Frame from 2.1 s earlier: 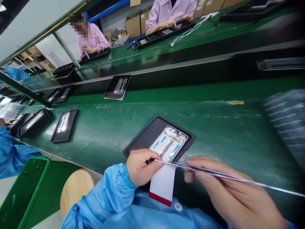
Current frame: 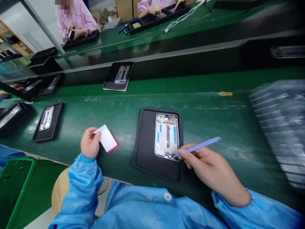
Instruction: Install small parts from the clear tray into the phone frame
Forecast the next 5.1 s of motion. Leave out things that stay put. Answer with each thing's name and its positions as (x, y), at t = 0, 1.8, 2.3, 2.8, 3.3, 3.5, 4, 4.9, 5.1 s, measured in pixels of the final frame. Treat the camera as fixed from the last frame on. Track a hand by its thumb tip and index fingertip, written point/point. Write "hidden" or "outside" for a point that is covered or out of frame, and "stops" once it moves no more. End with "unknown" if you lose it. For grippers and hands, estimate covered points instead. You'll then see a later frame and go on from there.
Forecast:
purple plastic pry tool: (199, 146) outside outside outside (216, 176) (221, 182) (211, 188) (187, 167) (189, 170)
white and red adhesive sheet: (108, 139) (100, 134) stops
black tray with phone frame: (160, 143) (157, 148) (181, 162) (183, 166) (179, 159) stops
small dark phone part: hidden hidden hidden hidden (203, 179) (207, 181) (196, 177) hidden hidden
left hand: (101, 131)/(97, 130) (167, 182)/(156, 177) (152, 174)/(155, 176) (158, 161)/(165, 167) (200, 179)/(197, 176) (194, 184)/(192, 182) (192, 171)/(192, 168) (168, 157)/(169, 150) (168, 157)/(169, 150)
right hand: (178, 149)/(178, 153) outside unknown

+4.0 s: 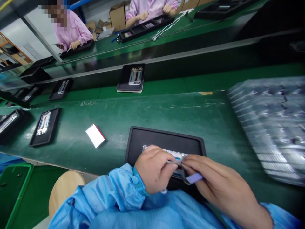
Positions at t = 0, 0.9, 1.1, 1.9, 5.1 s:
purple plastic pry tool: (193, 179) (175, 162) (177, 165) (246, 154) (222, 162)
white and red adhesive sheet: (95, 135) (95, 135) (95, 135) (95, 135) (145, 186)
small dark phone part: (180, 170) hidden hidden (189, 167) hidden
left hand: (175, 163)/(176, 161) (158, 154)/(159, 147) (158, 154)/(158, 147) (157, 154)/(157, 149) (149, 164)/(149, 162)
right hand: (190, 168)/(178, 162) (183, 158)/(173, 153) (183, 160)/(174, 153) (212, 153)/(193, 145) (191, 157)/(177, 156)

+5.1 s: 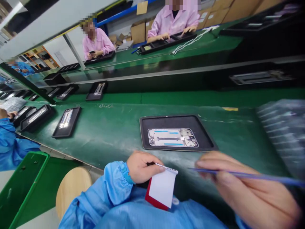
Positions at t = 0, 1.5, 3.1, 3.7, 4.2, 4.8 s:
purple plastic pry tool: (250, 176) (164, 124) outside outside (287, 137) (210, 193)
white and red adhesive sheet: (162, 188) (121, 147) (110, 131) stops
black tray with phone frame: (175, 134) (175, 134) (175, 134) (180, 146) (180, 153) (180, 153)
left hand: (166, 169)/(165, 168) (118, 137)/(117, 138) (135, 138)/(132, 131) (153, 154)/(161, 160) (182, 160)/(178, 154) (194, 171)/(182, 159)
right hand: (214, 166)/(197, 165) (153, 128)/(155, 133) outside outside unknown

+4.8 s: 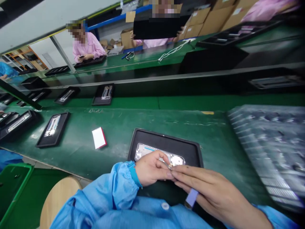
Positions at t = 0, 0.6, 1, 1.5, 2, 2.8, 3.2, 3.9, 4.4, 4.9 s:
purple plastic pry tool: (192, 198) (196, 197) (171, 162) (164, 159) (164, 163) (188, 151) (187, 153) (184, 155) (181, 156) (183, 155)
left hand: (178, 177)/(168, 164) (182, 172)/(172, 159) (155, 156)/(155, 147) (156, 158)/(157, 149) (156, 159)/(157, 149) stops
right hand: (183, 180)/(168, 173) (185, 176)/(171, 171) (176, 156)/(170, 154) (168, 154)/(164, 153) (171, 159)/(164, 154) (179, 152)/(172, 147) (170, 150)/(171, 155) (169, 151)/(168, 153) (166, 152)/(166, 154) (166, 151)/(166, 154)

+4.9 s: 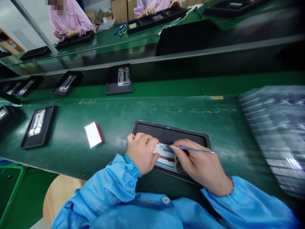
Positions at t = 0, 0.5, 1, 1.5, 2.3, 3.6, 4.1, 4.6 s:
purple plastic pry tool: (192, 149) (207, 154) (193, 148) (196, 152) (170, 143) (211, 157) (170, 178) hidden
left hand: (158, 153)/(157, 144) (158, 153)/(157, 144) (158, 153)/(156, 144) (158, 152)/(156, 144) (143, 145)/(147, 139) (144, 146)/(149, 143) (137, 144)/(143, 141) (80, 149)/(81, 144)
right hand: (172, 146)/(170, 148) (179, 147)/(178, 146) (174, 145)/(173, 147) (180, 149)/(179, 149) (173, 140)/(169, 140) (190, 155)/(184, 152) (179, 164)/(167, 161) unknown

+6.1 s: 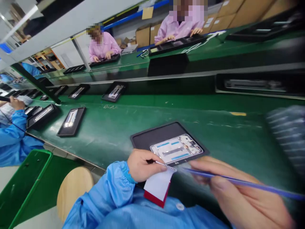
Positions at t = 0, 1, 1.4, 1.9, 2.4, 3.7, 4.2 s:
purple plastic pry tool: hidden (215, 176) (213, 173) (180, 149) (177, 151) outside outside
white and red adhesive sheet: (159, 186) (163, 187) (161, 187) (123, 144) (123, 144) (119, 138) (119, 138)
black tray with phone frame: (169, 146) (169, 146) (169, 146) (169, 146) (169, 146) (174, 153) (187, 160)
left hand: (168, 167)/(164, 164) (178, 171)/(171, 171) (176, 172)/(170, 170) (121, 134)/(117, 134) (121, 135)/(118, 133) (171, 170)/(182, 175) (177, 169)/(185, 172)

